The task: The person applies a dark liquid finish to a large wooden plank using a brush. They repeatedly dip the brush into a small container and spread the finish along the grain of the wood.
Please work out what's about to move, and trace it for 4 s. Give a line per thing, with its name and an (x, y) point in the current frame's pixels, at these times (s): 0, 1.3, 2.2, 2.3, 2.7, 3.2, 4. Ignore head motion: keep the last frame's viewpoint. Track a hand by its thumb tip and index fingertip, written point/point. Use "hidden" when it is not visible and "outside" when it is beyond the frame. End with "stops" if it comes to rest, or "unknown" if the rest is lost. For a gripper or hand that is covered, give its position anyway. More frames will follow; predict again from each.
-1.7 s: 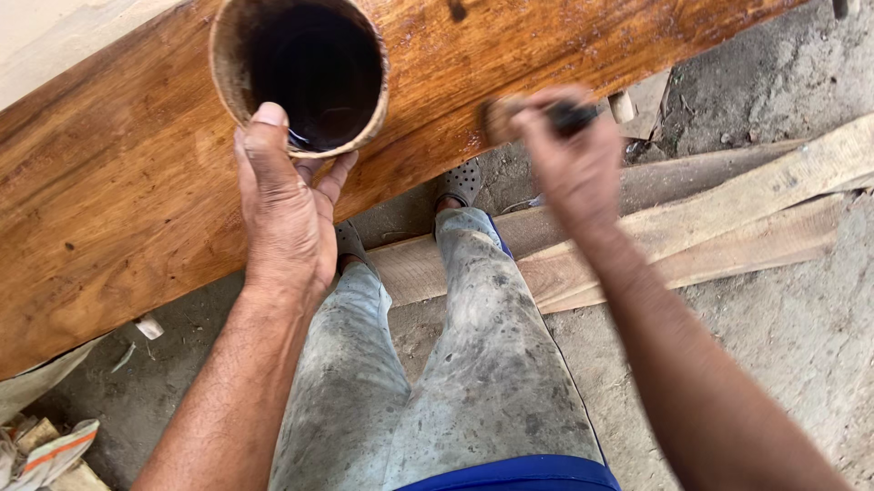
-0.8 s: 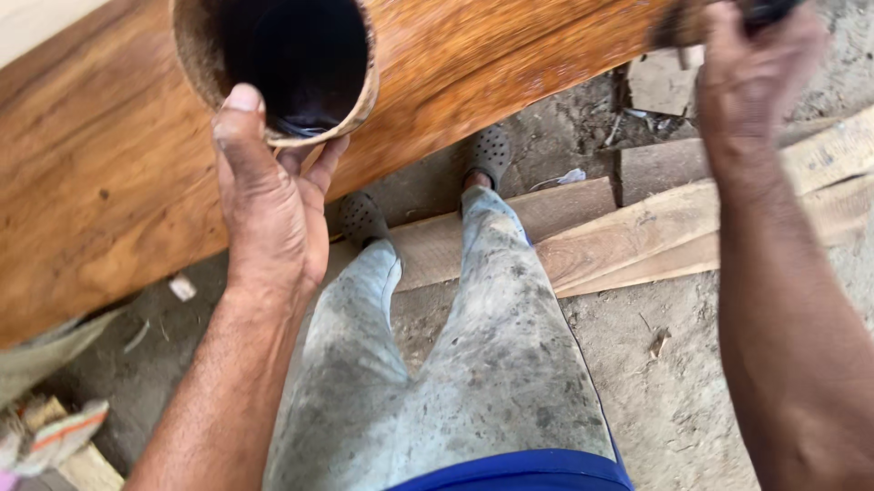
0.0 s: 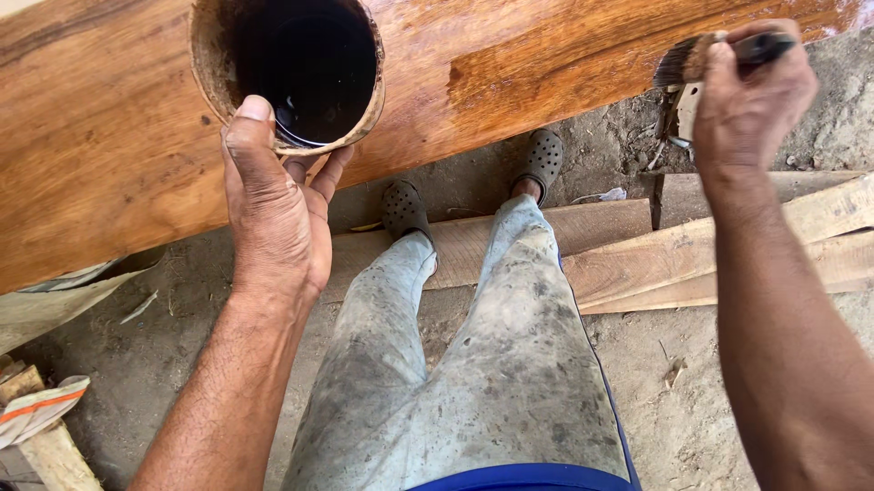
small round container of dark finish: (287, 65) (248, 66) (233, 51) (235, 48) (229, 39) (259, 33) (272, 33)
paintbrush with black handle: (721, 56) (701, 19) (539, 57) (410, 124) (608, 109) (407, 200) (467, 107)
left hand: (248, 98)/(271, 89) (208, 96)/(236, 81) (184, 84)/(228, 73) (188, 81)/(231, 70) (181, 68)/(229, 59) (211, 67)/(248, 49) (227, 61)/(257, 49)
right hand: (712, 41)/(709, 33) outside (532, 45)/(528, 52) (407, 124)/(407, 121) (605, 113)/(614, 103) (414, 204)/(417, 193) (474, 112)/(479, 105)

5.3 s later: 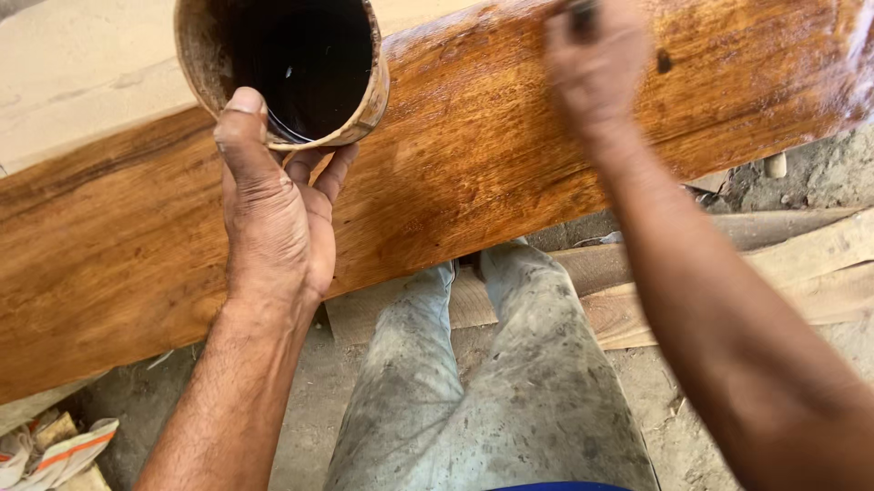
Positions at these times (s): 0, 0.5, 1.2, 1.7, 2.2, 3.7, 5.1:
small round container of dark finish: (281, 60) (313, 49) (510, 17) (634, 11) (594, 26) (452, 73) (426, 102)
paintbrush with black handle: (579, 16) (623, 51) (687, 100) (687, 119) (778, 74) (729, 96) (685, 104)
left hand: (239, 108)/(263, 76) (270, 86)/(299, 60) (504, 49)/(467, 33) (633, 36)/(574, 31) (601, 43)/(533, 50) (443, 94)/(421, 92) (420, 123)/(400, 128)

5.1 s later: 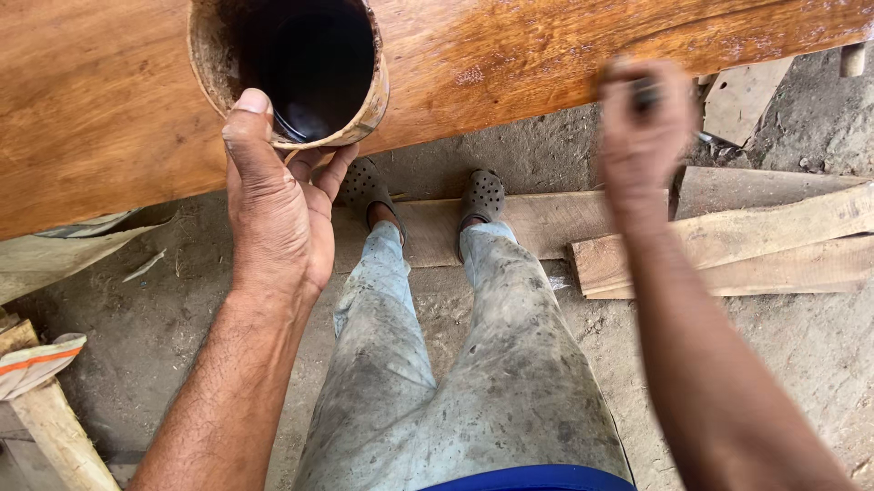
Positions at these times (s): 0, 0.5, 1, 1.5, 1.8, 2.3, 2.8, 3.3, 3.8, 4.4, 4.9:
small round container of dark finish: (288, 63) (283, 63) (303, 63) (334, 71) (351, 76) (397, 77) (404, 67) (425, 59) (424, 54) (388, 55) (246, 46)
paintbrush with black handle: (632, 85) (653, 78) (446, 119) (549, 105) (613, 91) (473, 71) (424, 95) (451, 73) (478, 73) (523, 57) (445, 9)
left hand: (247, 93)/(278, 90) (244, 95)/(273, 86) (271, 108)/(278, 96) (300, 110)/(306, 97) (316, 107)/(319, 98) (372, 107)/(331, 88) (380, 101)/(337, 77) (406, 88)/(362, 69) (398, 82)/(356, 63) (360, 86)/(332, 61) (220, 76)/(210, 58)
right hand: (620, 64)/(622, 66) (655, 61)/(664, 57) (454, 131)/(456, 122) (543, 109)/(543, 101) (614, 65)/(618, 62) (452, 81)/(459, 64) (412, 106)/(412, 91) (446, 91)/(445, 68) (460, 86)/(475, 70) (516, 62)/(540, 47) outside

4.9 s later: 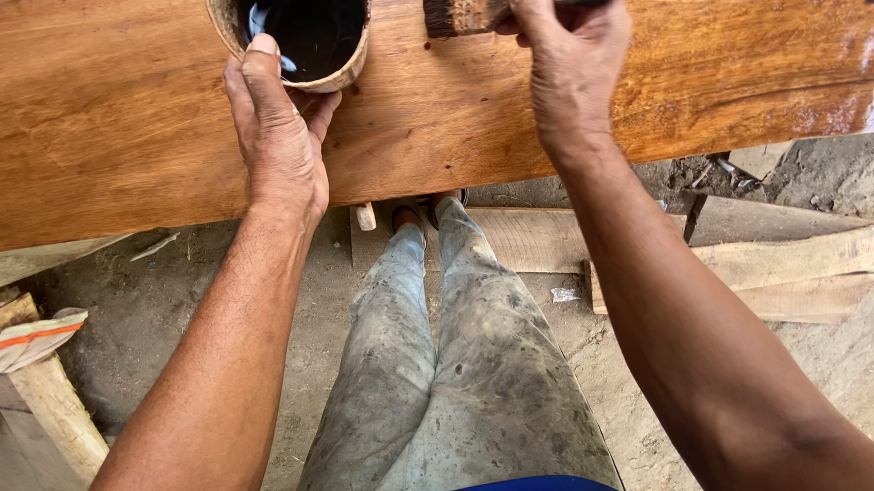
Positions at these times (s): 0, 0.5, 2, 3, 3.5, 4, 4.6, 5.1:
small round container of dark finish: (289, 30) (256, 24) outside outside outside outside outside outside
paintbrush with black handle: (494, 11) (456, 24) outside (616, 52) (605, 83) (418, 96) (447, 41) hidden
left hand: (265, 57)/(249, 38) (219, 44)/(226, 26) outside outside outside outside outside outside
right hand: outside (451, 2)/(454, 1) outside (617, 26)/(619, 38) (618, 63)/(630, 59) (422, 98)/(424, 91) (459, 28)/(462, 31) outside

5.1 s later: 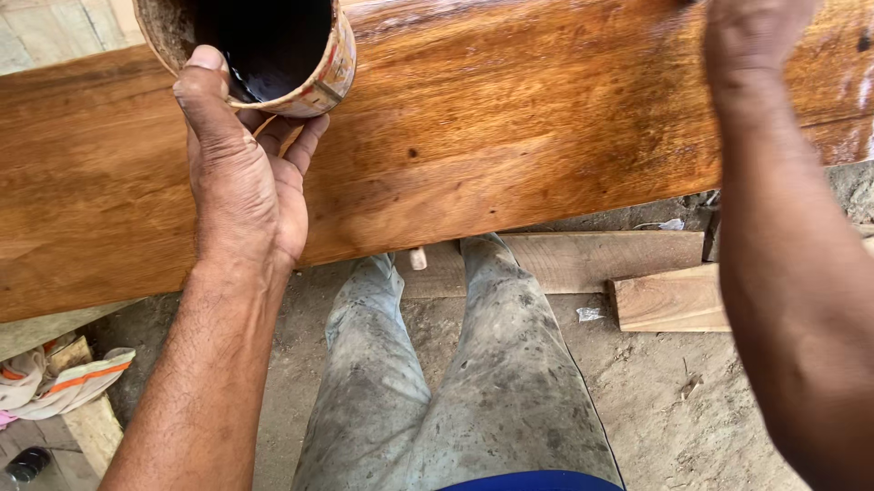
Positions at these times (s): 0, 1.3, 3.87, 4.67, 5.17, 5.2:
small round container of dark finish: (246, 45) (130, 59) (275, 51) (291, 77) (300, 87) (304, 89)
paintbrush with black handle: hidden (384, 79) hidden (641, 110) (813, 106) (815, 107)
left hand: (196, 75)/(234, 55) (40, 94)/(126, 54) (220, 96)/(250, 59) (245, 113)/(287, 96) (257, 112)/(293, 105) (261, 114)/(294, 108)
right hand: outside (375, 83)/(378, 82) unknown

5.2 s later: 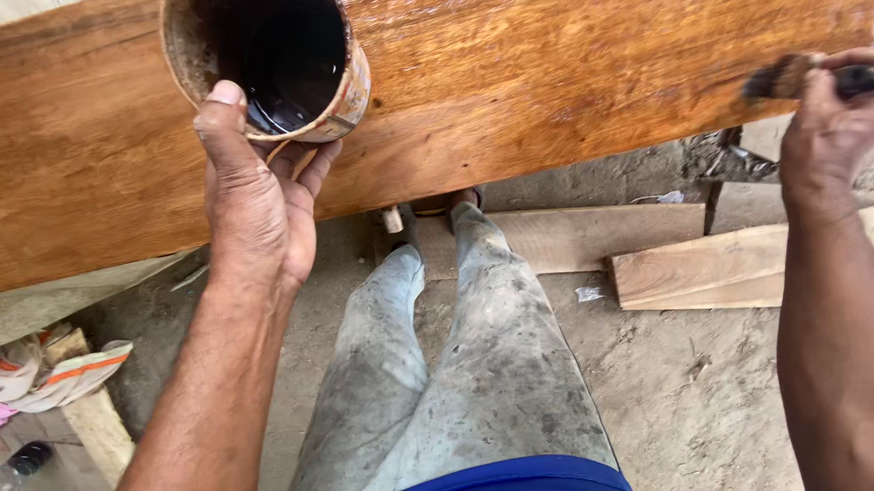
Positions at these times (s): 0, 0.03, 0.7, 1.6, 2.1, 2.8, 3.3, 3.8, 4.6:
small round container of dark finish: (265, 59) (270, 60) (264, 62) (251, 62) (226, 69) (216, 78) (223, 71) (240, 67) (235, 76)
paintbrush with black handle: (813, 79) (815, 80) (754, 68) (510, 68) (619, 52) (574, 91) (813, 14) (539, 63) outside
left hand: (213, 84)/(261, 80) (218, 87)/(263, 83) (214, 98)/(253, 93) (207, 108)/(253, 94) (181, 103)/(229, 104) (179, 123)/(216, 114) (181, 103)/(229, 104) (198, 103)/(239, 97) (194, 110)/(237, 103)
right hand: (774, 70)/(777, 65) (772, 70)/(773, 66) (725, 48)/(718, 34) (518, 70)/(512, 75) (597, 40)/(590, 44) (571, 73)/(566, 77) (756, 18)/(760, 14) (562, 68)/(568, 60) outside

